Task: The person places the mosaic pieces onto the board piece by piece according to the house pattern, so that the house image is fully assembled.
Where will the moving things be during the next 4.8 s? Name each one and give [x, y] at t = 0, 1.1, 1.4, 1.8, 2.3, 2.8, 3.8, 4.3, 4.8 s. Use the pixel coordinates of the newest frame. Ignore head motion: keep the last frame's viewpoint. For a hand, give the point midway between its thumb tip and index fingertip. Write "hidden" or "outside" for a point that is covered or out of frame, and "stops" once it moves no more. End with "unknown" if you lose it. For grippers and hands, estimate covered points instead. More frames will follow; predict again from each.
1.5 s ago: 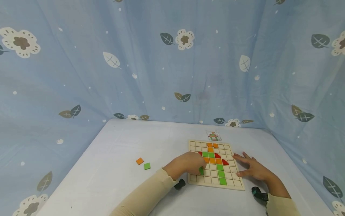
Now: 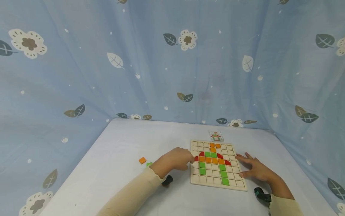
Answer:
green square tile: [149, 164] hidden hidden hidden [151, 165] [152, 165] [171, 161] [182, 162] [191, 165]
left hand: [188, 168] [161, 163] [155, 164] [151, 165] [147, 168] [149, 168] [170, 164] [181, 166] [190, 169]

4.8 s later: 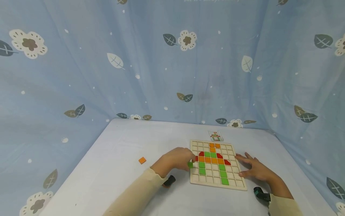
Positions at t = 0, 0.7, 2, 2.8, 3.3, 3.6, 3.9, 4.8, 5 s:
green square tile: [190, 164] [199, 171] [204, 177] stops
left hand: [190, 168] [197, 176] [203, 182] [203, 183] [194, 179] [186, 178] [178, 176] [167, 183] [166, 184]

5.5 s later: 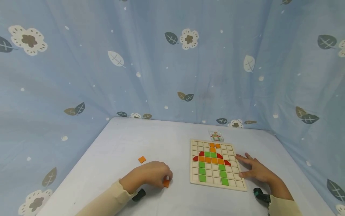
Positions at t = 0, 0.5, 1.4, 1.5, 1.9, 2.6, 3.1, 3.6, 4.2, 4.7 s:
orange square tile: [166, 183] [171, 179] [184, 171] [186, 170] [195, 170] [205, 170] [209, 173] [210, 173] [214, 177] [216, 179]
left hand: [165, 187] [171, 183] [184, 174] [187, 173] [196, 174] [207, 175] [210, 177] [212, 178] [215, 182] [217, 183]

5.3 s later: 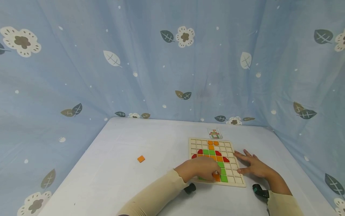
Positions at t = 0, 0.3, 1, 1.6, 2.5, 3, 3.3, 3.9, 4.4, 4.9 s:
left hand: [217, 182] [217, 182] [215, 182] [209, 178] [183, 170] [167, 165] [157, 163] [143, 162] [139, 161] [140, 161]

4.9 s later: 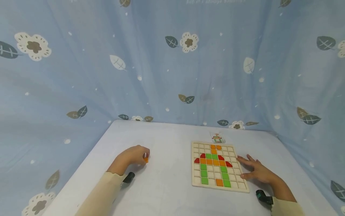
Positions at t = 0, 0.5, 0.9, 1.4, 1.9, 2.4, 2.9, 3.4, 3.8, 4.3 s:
orange square tile: [146, 160] [148, 160] [151, 162] [155, 163] [168, 163] [184, 167] [195, 170] [206, 174] [212, 178] [213, 180]
left hand: [143, 163] [145, 163] [149, 165] [155, 166] [167, 167] [184, 170] [196, 174] [207, 179] [213, 182] [215, 184]

